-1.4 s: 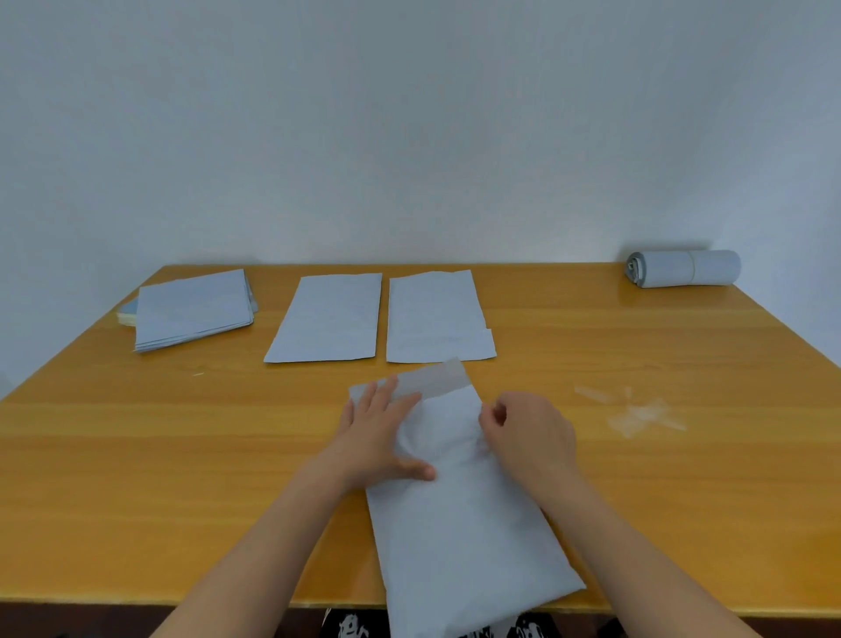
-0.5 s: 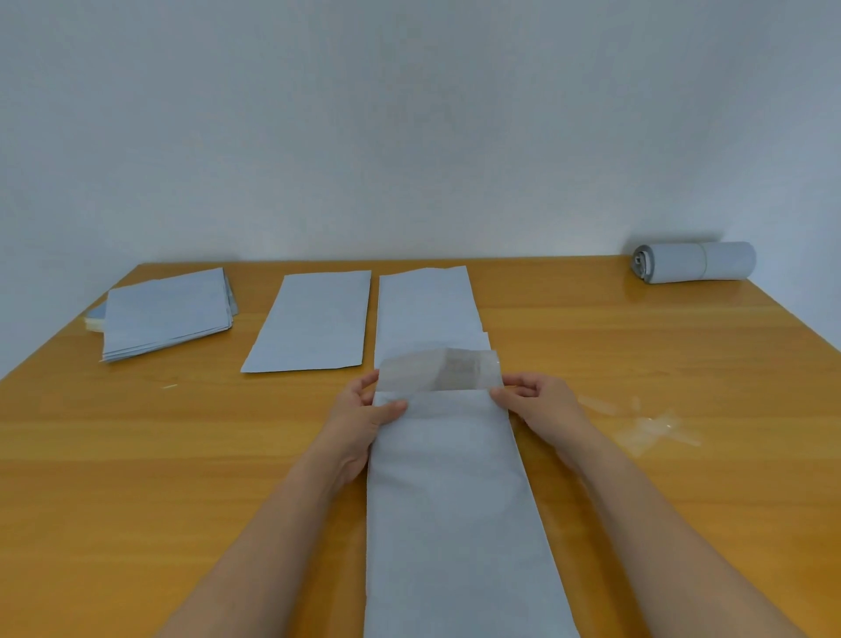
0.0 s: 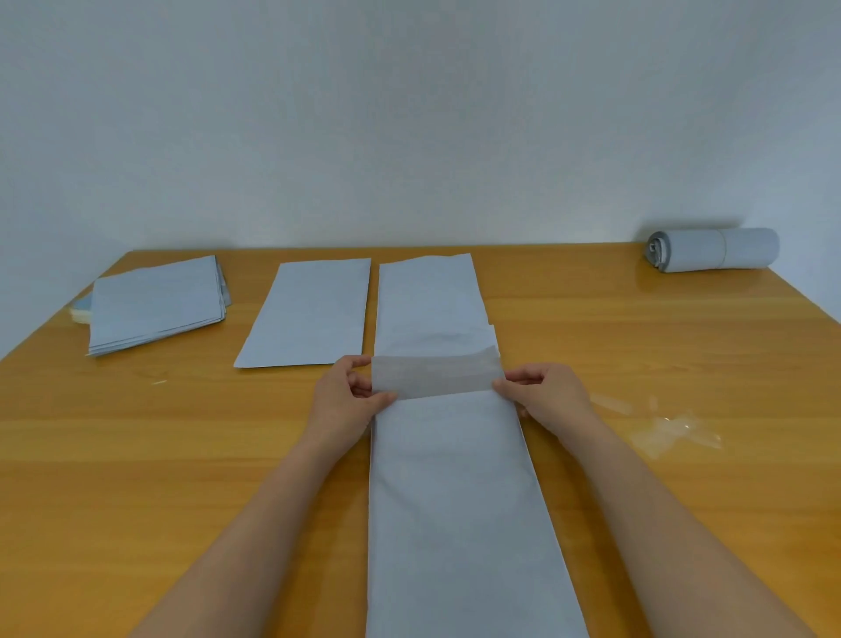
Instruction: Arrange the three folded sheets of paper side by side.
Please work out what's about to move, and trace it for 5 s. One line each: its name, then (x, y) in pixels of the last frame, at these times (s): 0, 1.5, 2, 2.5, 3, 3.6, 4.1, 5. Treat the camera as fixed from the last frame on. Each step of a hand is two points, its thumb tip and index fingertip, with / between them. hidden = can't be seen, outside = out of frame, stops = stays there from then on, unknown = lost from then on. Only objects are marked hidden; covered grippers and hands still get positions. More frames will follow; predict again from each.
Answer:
left hand: (397, 388)/(374, 355) (373, 404)/(386, 403) (363, 406)/(385, 411) (404, 424)/(389, 420) (398, 425)/(388, 423) (438, 445)/(424, 394) (441, 447)/(424, 392) (423, 432)/(410, 389)
right hand: (494, 379)/(496, 377) (516, 403)/(512, 399) (521, 399)/(505, 401) (519, 382)/(525, 402) (506, 406)/(520, 403) (507, 407)/(520, 402) (440, 398)/(426, 374) (430, 424)/(428, 383)

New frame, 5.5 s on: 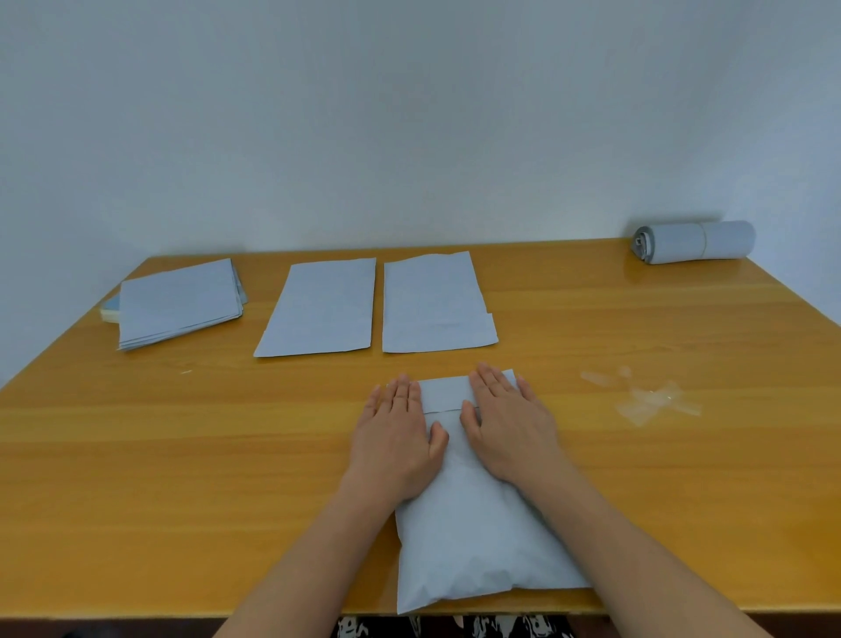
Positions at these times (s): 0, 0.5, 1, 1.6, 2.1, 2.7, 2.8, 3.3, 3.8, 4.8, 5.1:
grey-white folded mailer sheet: (472, 483) (470, 481) (471, 485) (473, 485) (471, 483) (469, 482) (470, 483) (480, 483) (438, 353) (428, 370) (430, 369)
left hand: (438, 413)/(414, 370) (431, 414)/(401, 371) (423, 411)/(402, 372) (406, 408)/(396, 370) (420, 410)/(385, 371) (404, 358)/(396, 375) (407, 383)/(399, 387) (419, 364)/(421, 356) (351, 337)/(352, 334) (418, 422)/(402, 389) (387, 425)/(389, 401)
right hand: (465, 397)/(475, 362) (483, 397)/(505, 361) (425, 398)/(425, 363) (493, 391)/(488, 364) (497, 395)/(512, 362) (492, 397)/(515, 357) (492, 395)/(513, 357) (451, 372)/(461, 379) (490, 371)/(478, 370) (504, 407)/(485, 368) (505, 400)/(490, 376)

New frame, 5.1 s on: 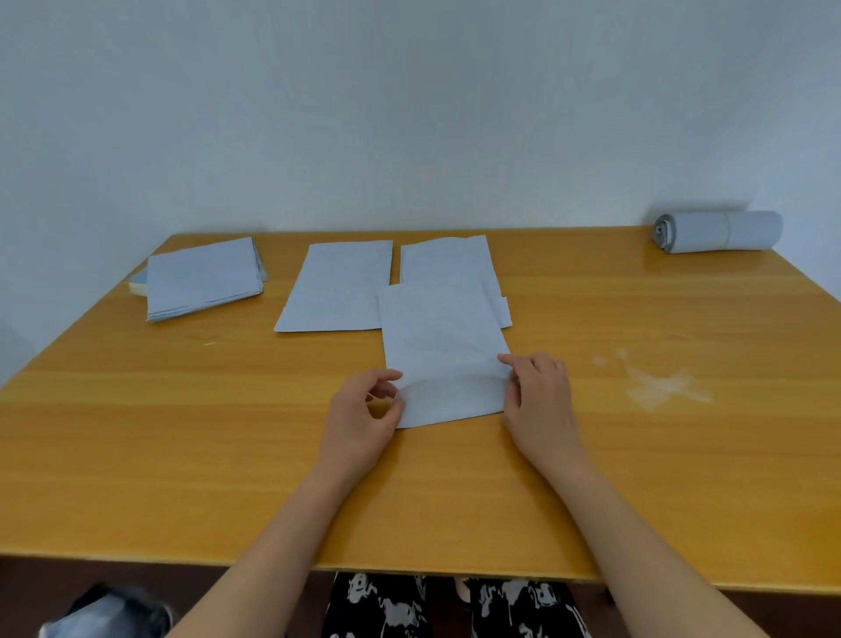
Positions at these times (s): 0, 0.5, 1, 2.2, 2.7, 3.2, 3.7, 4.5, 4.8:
clear adhesive liner strip: hidden hidden hidden hidden (449, 398) (465, 396) (527, 371) (603, 348) (651, 352)
left hand: (402, 399)/(404, 376) (395, 423)/(402, 422) (398, 423)/(399, 426) (403, 425)/(404, 427) (403, 426)/(409, 410) (432, 408)/(420, 404) (432, 408)/(416, 401) (428, 410)/(416, 412) (429, 409)/(417, 413)
right hand: (517, 380)/(503, 357) (526, 388)/(503, 379) (414, 411)/(409, 402) (419, 401)/(421, 406) (453, 375)/(449, 379) (470, 381)/(469, 387) (535, 352)/(529, 356) (644, 345)/(637, 347) (669, 362)/(669, 344)

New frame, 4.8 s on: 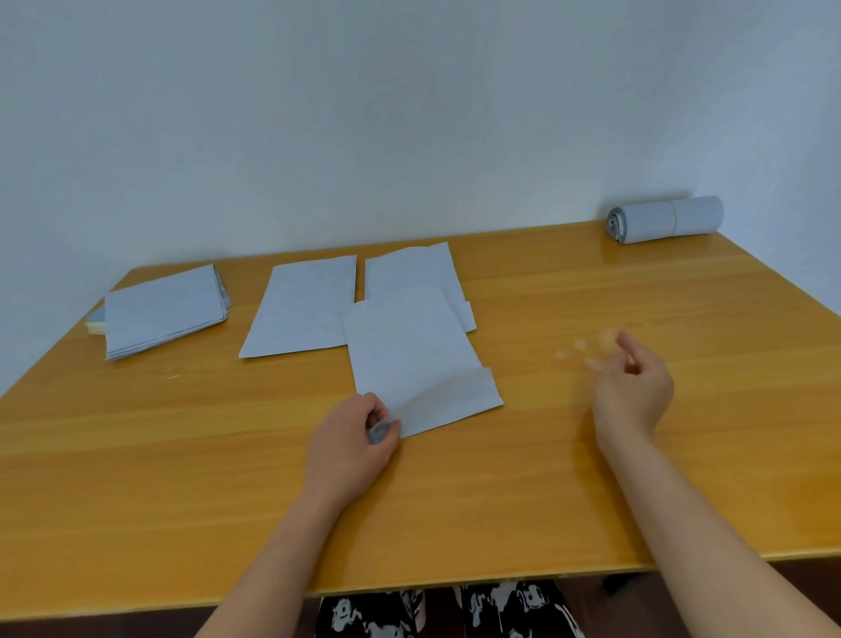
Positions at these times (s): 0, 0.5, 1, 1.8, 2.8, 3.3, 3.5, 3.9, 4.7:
clear adhesive liner strip: (608, 342) (621, 357) (634, 373) stops
left hand: (397, 421)/(385, 426) (397, 421)/(385, 428) (397, 421)/(384, 428) (378, 435)/(367, 419) (340, 452)/(353, 440) (345, 449)/(357, 428) (344, 448)/(358, 428) (361, 431)/(358, 434) (374, 449)/(390, 404)
right hand: (625, 350)/(625, 333) (571, 351)/(593, 319) (484, 378)/(459, 348) (461, 402)/(464, 357) (368, 456)/(365, 443) (346, 467)/(344, 423) (351, 462)/(354, 415) (365, 457)/(383, 428) (379, 462)/(391, 400)

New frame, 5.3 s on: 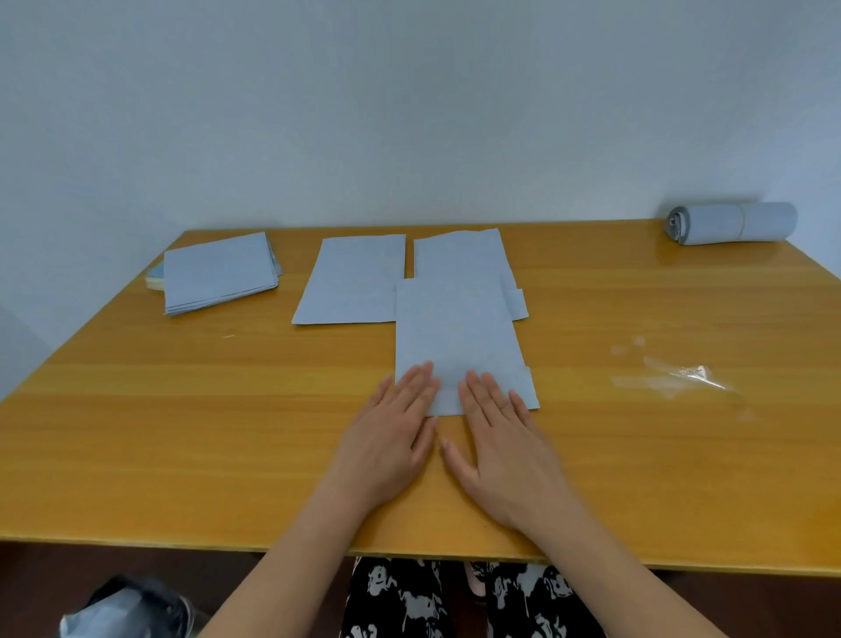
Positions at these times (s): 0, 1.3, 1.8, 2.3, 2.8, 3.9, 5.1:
grey-white folded mailer sheet: (459, 342) (459, 336) (456, 335) (455, 338) (433, 337) (560, 253) (578, 265)
left hand: (438, 417)/(441, 378) (450, 429)/(456, 384) (449, 433)/(457, 389) (413, 432)/(416, 390) (371, 364)/(355, 348) (517, 268)/(496, 252) (508, 313)/(488, 286)
right hand: (444, 435)/(464, 375) (492, 409)/(522, 361) (476, 424)/(457, 385) (521, 412)/(500, 389) (517, 368)/(514, 366) (599, 275)/(628, 241) (543, 301)/(542, 278)

